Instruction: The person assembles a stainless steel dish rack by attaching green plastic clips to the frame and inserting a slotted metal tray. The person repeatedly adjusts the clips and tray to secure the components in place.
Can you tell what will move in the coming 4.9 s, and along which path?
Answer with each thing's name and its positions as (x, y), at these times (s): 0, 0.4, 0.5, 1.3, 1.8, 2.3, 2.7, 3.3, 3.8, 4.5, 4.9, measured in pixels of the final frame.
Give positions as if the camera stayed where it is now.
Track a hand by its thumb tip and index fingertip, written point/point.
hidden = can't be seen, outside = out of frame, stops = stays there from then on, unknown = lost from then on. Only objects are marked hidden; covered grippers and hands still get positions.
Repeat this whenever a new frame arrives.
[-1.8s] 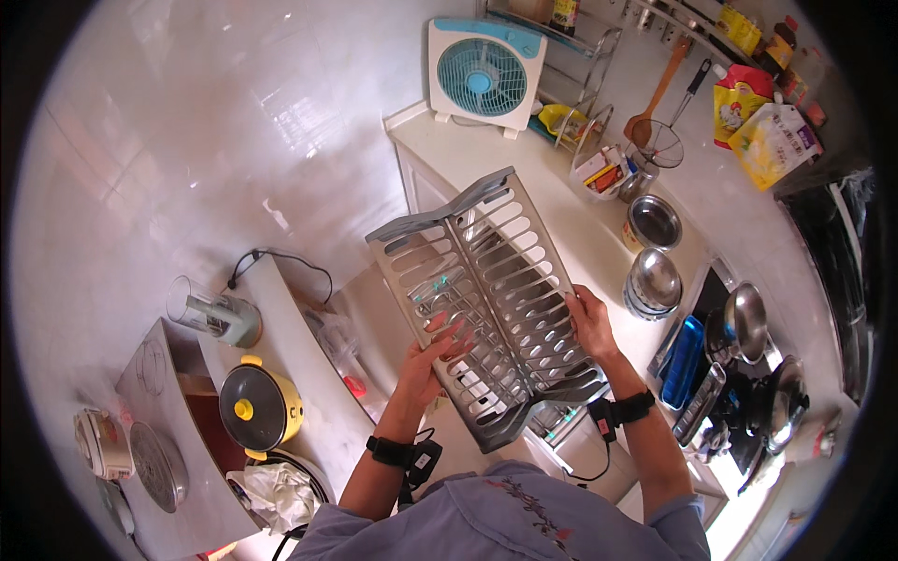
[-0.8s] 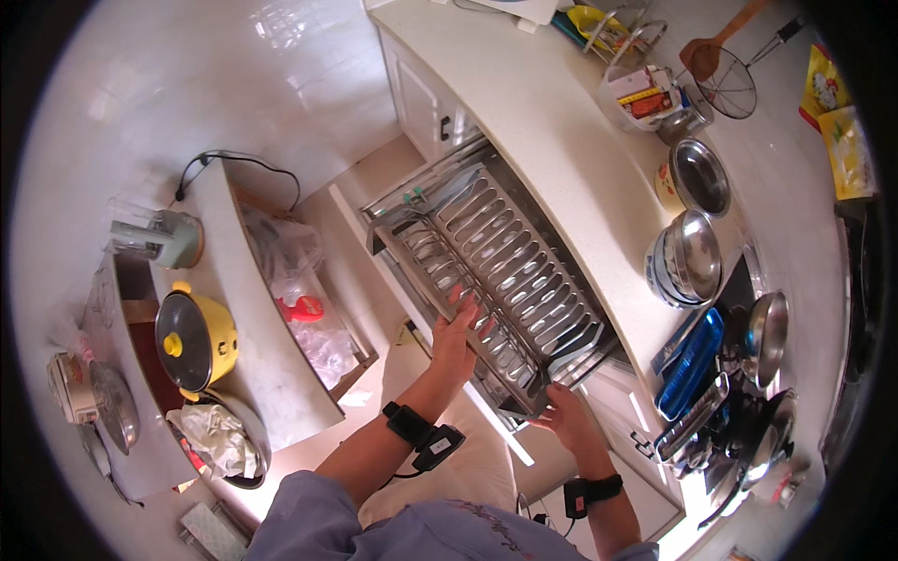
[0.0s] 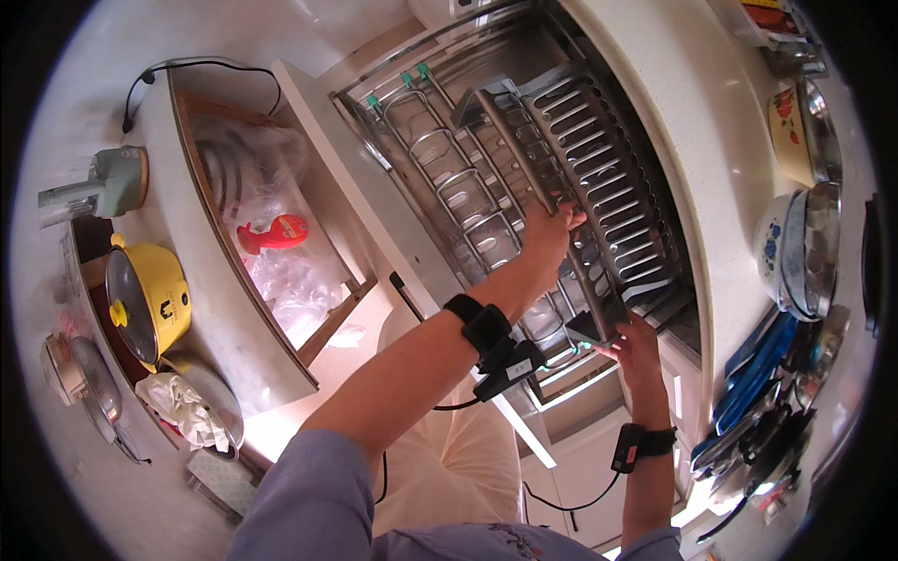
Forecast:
wire rack with green clips: (470, 210) (470, 210) (470, 210) (470, 210) (470, 210) (470, 210) (466, 228) (470, 227) stops
left hand: (568, 205)/(564, 195) (559, 204)/(557, 205) (558, 205)/(556, 208) (561, 205)/(547, 213) (557, 203)/(547, 215) (552, 201)/(546, 215) (553, 202)/(548, 216) (554, 203)/(547, 216) (559, 242)/(541, 232) (562, 244)/(524, 229) (564, 241)/(509, 240)
right hand: (620, 327)/(616, 310) (611, 317)/(618, 297) (610, 314)/(618, 293) (605, 334)/(611, 319) (603, 357)/(594, 353) (584, 340)/(576, 347) stops

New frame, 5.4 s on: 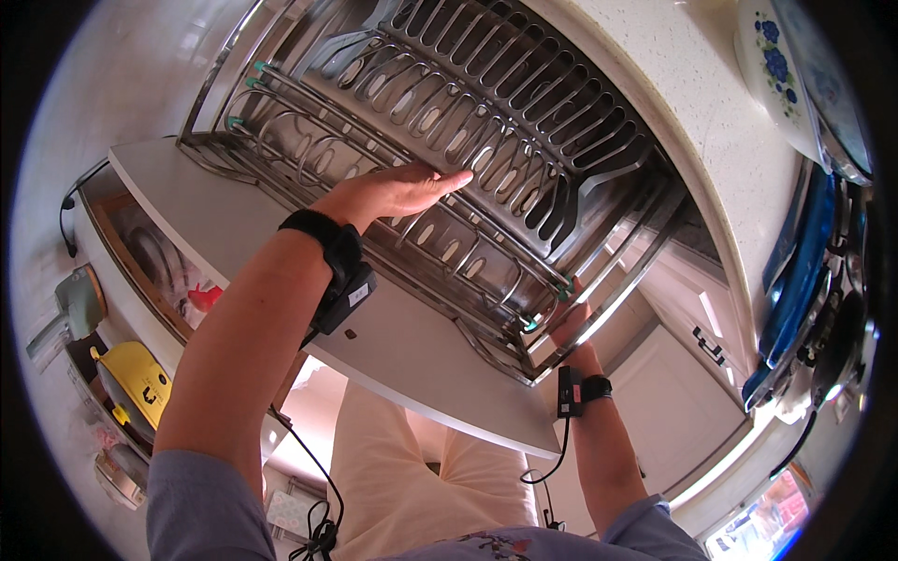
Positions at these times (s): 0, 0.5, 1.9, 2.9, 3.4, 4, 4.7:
wire rack with green clips: (393, 203) (385, 202) (322, 166) (281, 130) (324, 158) (327, 166) (290, 157)
left hand: (472, 173)/(430, 201) (464, 172)/(439, 185) (277, 87)/(282, 85) (227, 88)/(243, 81) (166, 99)/(163, 80) (174, 129)/(171, 116) (183, 117)/(185, 108)
right hand: (572, 280)/(565, 283) (579, 279)/(570, 280) (434, 170)/(427, 135) (307, 111)/(300, 84) (288, 81)/(301, 67) (292, 82)/(305, 74) (323, 95)/(320, 72)

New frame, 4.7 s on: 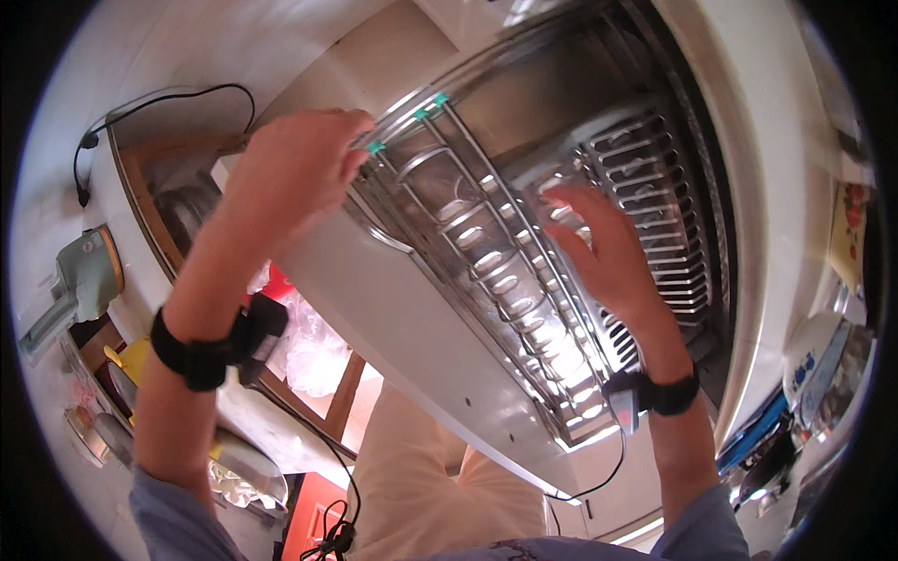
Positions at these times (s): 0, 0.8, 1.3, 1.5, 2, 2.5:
wire rack with green clips: (498, 273) (518, 285) (505, 275) (505, 276) (500, 273) (499, 267)
left hand: (356, 148)/(357, 131) (437, 122)/(442, 79) (428, 133)/(423, 82) (434, 139)/(429, 92) (426, 138)/(425, 81) (435, 140)/(430, 87)
right hand: (556, 230)/(556, 196) (612, 404)/(614, 401) (603, 378)/(613, 365) (601, 381)/(605, 372) (607, 378)/(603, 371) (611, 377)/(606, 377)

